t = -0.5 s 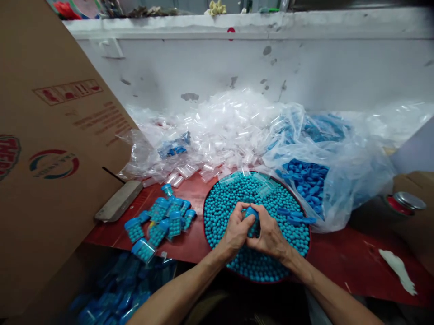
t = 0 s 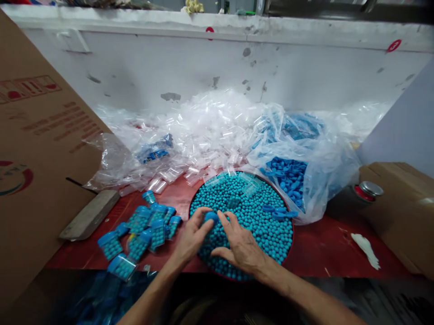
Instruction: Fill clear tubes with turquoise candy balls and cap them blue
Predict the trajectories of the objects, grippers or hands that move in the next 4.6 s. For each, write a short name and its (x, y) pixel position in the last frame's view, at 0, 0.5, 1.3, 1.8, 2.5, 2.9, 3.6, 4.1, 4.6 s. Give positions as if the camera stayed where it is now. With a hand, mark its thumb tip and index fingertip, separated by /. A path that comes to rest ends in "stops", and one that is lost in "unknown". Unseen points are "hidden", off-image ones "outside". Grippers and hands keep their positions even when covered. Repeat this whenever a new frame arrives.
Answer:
candy tube with blue cap: (211, 222) (158, 255) stops
candy tube with blue cap: (234, 202) (234, 202) (237, 203) (233, 202) (231, 204) (231, 212) (231, 215) (217, 220) (156, 229)
left hand: (211, 219)/(211, 213) (218, 206)/(218, 197) (235, 210)/(237, 204) (232, 204)/(235, 200) (236, 207)/(233, 193) (235, 212)/(235, 204) (236, 214)/(235, 203) (220, 219)/(221, 212) (211, 203)/(211, 195)
right hand: (217, 249)/(219, 214) (275, 208)/(272, 202) (250, 202)/(248, 198) (241, 205)/(235, 197) (239, 203)/(234, 205) (241, 214)/(236, 215) (227, 233)/(231, 201) (215, 245)/(221, 210) (272, 197)/(266, 193)

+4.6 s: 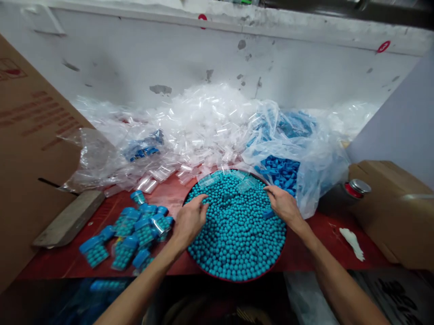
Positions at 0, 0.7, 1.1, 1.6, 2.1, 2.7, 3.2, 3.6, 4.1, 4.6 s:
candy tube with blue cap: hidden (232, 202) (230, 201) (229, 201) (227, 212) (232, 217) (230, 217) (227, 220) (130, 218) hidden
left hand: (205, 204)/(206, 195) (233, 204)/(233, 199) (231, 202)/(233, 200) (233, 204)/(231, 192) (231, 215)/(230, 206) (233, 216)/(234, 202) (233, 216)/(232, 205) (228, 216)/(229, 210) (143, 218)/(139, 206) (172, 220)/(176, 213)
right hand: (268, 197)/(261, 192) (245, 203)/(247, 202) (239, 202)/(234, 198) (235, 199)/(235, 204) (238, 216)/(233, 216) (227, 235)/(228, 205) (228, 232)/(228, 208) (222, 235)/(225, 210) (230, 224)/(227, 206) (222, 201)/(212, 194)

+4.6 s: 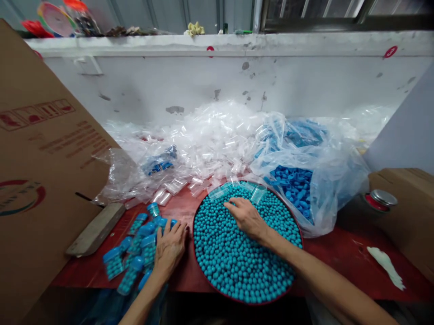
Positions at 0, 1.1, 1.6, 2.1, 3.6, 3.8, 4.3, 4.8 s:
clear plastic tube: (218, 193) (235, 216) (239, 235) (243, 234) (247, 216) (244, 219) (239, 222) (235, 224)
clear plastic tube: (258, 195) (258, 195) hidden hidden (261, 186) (261, 189) hidden hidden
left hand: (184, 233)/(187, 225) (231, 203)/(234, 202) (230, 200)/(236, 209) (237, 208)/(245, 213) (246, 227)/(247, 214) (241, 228)/(244, 213) (237, 233)/(239, 211) (231, 229)/(234, 212)
right hand: (231, 213)/(221, 206) (239, 221)/(239, 226) (250, 241)/(247, 231) unknown

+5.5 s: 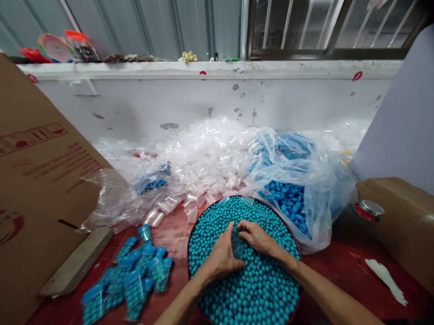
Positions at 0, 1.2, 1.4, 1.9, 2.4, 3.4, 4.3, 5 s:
left hand: (244, 265)/(235, 225) (243, 264)/(238, 233) (242, 263)/(237, 236) (246, 265)/(241, 226) unknown
right hand: (242, 233)/(237, 235) (239, 226)/(233, 220) (239, 227)/(233, 221) (244, 229)/(236, 218) (232, 225)/(231, 210) (249, 244)/(245, 235) unknown

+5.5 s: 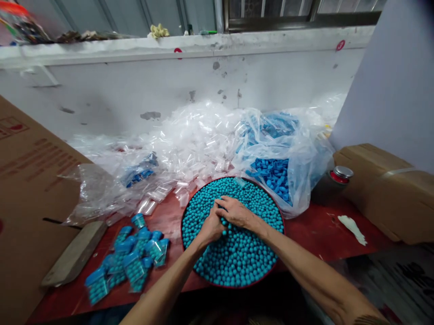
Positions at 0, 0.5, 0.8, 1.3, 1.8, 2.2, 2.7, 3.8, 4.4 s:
clear tube of turquoise candy: hidden hidden hidden hidden (247, 202) (247, 210) (236, 216) (235, 224) (230, 230)
handful of blue caps: hidden hidden hidden hidden hidden hidden hidden (265, 174) (247, 198)
left hand: (228, 226)/(221, 200) (228, 227)/(218, 203) (225, 227)/(219, 206) (222, 225)/(221, 210) (232, 229)/(233, 217) (241, 221)/(243, 206) (235, 221)/(238, 209) (238, 217)/(238, 212) (232, 224)/(234, 218)
right hand: (217, 208)/(213, 201) (231, 199)/(225, 197) (232, 189)/(229, 182) (232, 180)/(227, 173) (249, 207)/(242, 201) (249, 208)/(245, 208) (251, 210)/(249, 207) (268, 176)/(265, 170) (250, 187)/(245, 186)

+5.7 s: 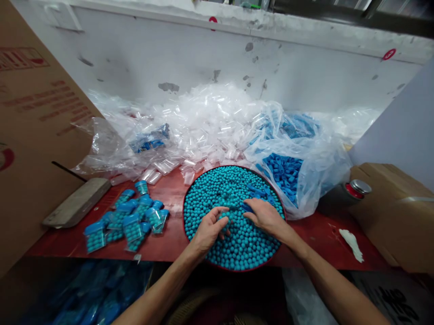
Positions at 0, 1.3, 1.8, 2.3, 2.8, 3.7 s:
blue cap: (247, 208) (234, 210) (230, 215) (230, 211) (234, 216) (233, 216)
left hand: (231, 218)/(230, 210) (232, 218)/(230, 204) (235, 218)/(234, 208) (233, 216)/(231, 206) (236, 225)/(233, 210) (234, 223)/(230, 204)
right hand: (247, 214)/(244, 205) (243, 218)/(232, 209) (243, 224)/(232, 213) (239, 217)/(232, 209) (241, 219)/(233, 215) (241, 213)/(236, 198)

